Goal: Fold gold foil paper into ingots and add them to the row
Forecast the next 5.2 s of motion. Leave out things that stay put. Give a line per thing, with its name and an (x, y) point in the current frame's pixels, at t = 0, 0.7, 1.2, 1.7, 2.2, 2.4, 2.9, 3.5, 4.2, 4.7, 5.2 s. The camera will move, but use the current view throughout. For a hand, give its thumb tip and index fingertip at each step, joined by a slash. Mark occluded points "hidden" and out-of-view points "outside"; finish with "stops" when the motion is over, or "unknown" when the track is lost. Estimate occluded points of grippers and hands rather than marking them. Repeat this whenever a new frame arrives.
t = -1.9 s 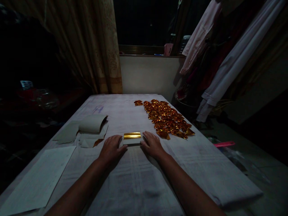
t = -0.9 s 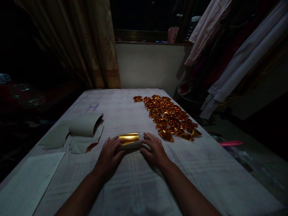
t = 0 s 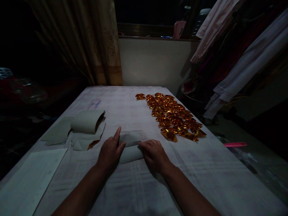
left hand: (123, 142)/(119, 128) (123, 166)/(128, 150) (124, 161)/(129, 153) (125, 150)/(124, 152) (136, 163)/(140, 152) (138, 167)/(141, 152) (138, 167)/(140, 152) (137, 166)/(139, 151) (122, 166)/(126, 153) (120, 164)/(125, 153) (129, 161)/(134, 154)
right hand: (145, 152)/(137, 145) (140, 159)/(133, 151) (141, 158)/(136, 157) (141, 149)/(139, 152) (141, 148)/(141, 153) (141, 148)/(142, 152) (140, 147)/(141, 151) (141, 148)/(138, 146) (139, 150)/(136, 146) (125, 167)/(125, 150) (136, 162)/(137, 146)

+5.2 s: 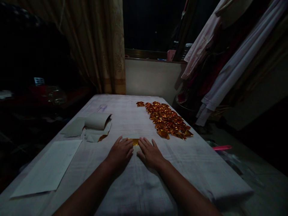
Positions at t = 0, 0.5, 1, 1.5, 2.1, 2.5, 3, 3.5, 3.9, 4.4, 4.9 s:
left hand: (131, 150)/(135, 146) (126, 154)/(127, 144) (124, 156)/(126, 145) (125, 152)/(129, 144) (132, 156)/(136, 150) (131, 151)/(132, 150) (133, 150)/(133, 150) (133, 146)/(132, 147) stops
right hand: (137, 152)/(137, 141) (137, 152)/(137, 141) (138, 151)/(138, 142) (133, 149)/(132, 140) (139, 149)/(136, 147) (139, 151)/(136, 148) (138, 148)/(136, 149) (139, 147)/(139, 148) stops

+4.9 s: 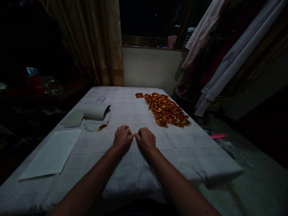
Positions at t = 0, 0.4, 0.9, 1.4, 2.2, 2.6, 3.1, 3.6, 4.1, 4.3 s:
gold foil paper sheet: (136, 133) (136, 133) (138, 133) (137, 134) (140, 130) (135, 123) (131, 117) (130, 116) (131, 121) (131, 122)
left hand: (132, 134)/(131, 135) (129, 134)/(130, 133) (136, 143)/(139, 136) (130, 142)/(132, 135) (135, 135)/(136, 136) (128, 124)/(130, 125) (128, 120)/(125, 121) (126, 119)/(127, 120) (129, 128)/(133, 122) (130, 128)/(133, 123)
right hand: (136, 134)/(139, 135) (140, 135)/(140, 135) (140, 135)/(140, 135) (140, 135)/(140, 135) (149, 135)/(143, 131) (140, 128)/(137, 125) (134, 121)/(133, 120) (134, 120)/(132, 119) (135, 125)/(133, 123) (135, 125)/(134, 123)

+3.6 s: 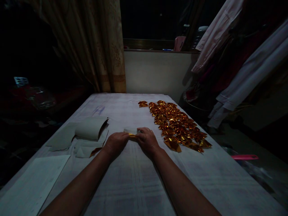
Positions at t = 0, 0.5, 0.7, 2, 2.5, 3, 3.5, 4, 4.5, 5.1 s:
gold foil paper sheet: (132, 133) (133, 141) (133, 141) (132, 140) (133, 140) (133, 139) (131, 140) (132, 141) (131, 142) (132, 144)
left hand: (126, 138)/(129, 138) (131, 152)/(135, 143) (131, 152)/(136, 144) (134, 152)/(136, 142) (134, 152)/(136, 142) (134, 152)/(136, 143) (134, 152)/(137, 142) (134, 152)/(137, 143) (126, 145)/(128, 141) (129, 144)/(128, 146)
right hand: (136, 138)/(134, 137) (139, 145)/(136, 143) (138, 145)/(136, 143) (139, 138)/(139, 141) (139, 138)/(139, 140) (141, 138)/(140, 138) (138, 137)/(140, 138) (140, 141)/(136, 140) (137, 148)/(134, 142) (136, 144)/(136, 145)

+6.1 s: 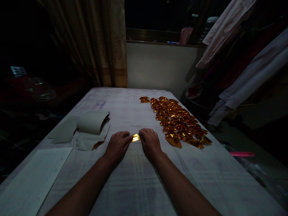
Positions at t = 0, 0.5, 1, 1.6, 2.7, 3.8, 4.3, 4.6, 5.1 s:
gold foil paper sheet: (136, 137) (135, 138) (138, 137) (136, 138) (138, 138) (138, 143) (141, 143) (139, 144) (138, 143)
left hand: (129, 141)/(133, 137) (127, 141)/(132, 137) (139, 149)/(140, 138) (129, 153)/(131, 140) (135, 150)/(137, 138) (136, 143)/(138, 137) (138, 149)/(141, 146) (132, 148)/(138, 145) (136, 158)/(142, 154)
right hand: (140, 136)/(138, 134) (138, 144)/(139, 133) (140, 144)/(141, 134) (138, 145)/(140, 133) (140, 149)/(141, 137) (146, 150)/(141, 141) (152, 147)/(144, 138) (149, 148)/(142, 140) (144, 149)/(141, 147)

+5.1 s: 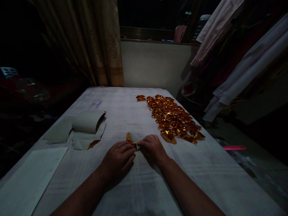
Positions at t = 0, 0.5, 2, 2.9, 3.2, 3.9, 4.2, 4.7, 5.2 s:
left hand: (131, 155)/(137, 151) (131, 154)/(135, 148) (133, 156)/(137, 149) (133, 156)/(137, 150) (133, 156)/(137, 150) (130, 155)/(133, 151) (127, 152)/(129, 148) (126, 148)/(129, 144) (130, 152)/(132, 153)
right hand: (140, 146)/(137, 145) (138, 148)/(136, 147) (138, 143)/(140, 144) (137, 143)/(140, 142) (142, 140)/(144, 140) (150, 138)/(144, 132) (150, 142)/(142, 133) (139, 148)/(135, 147) (137, 149)/(134, 149)

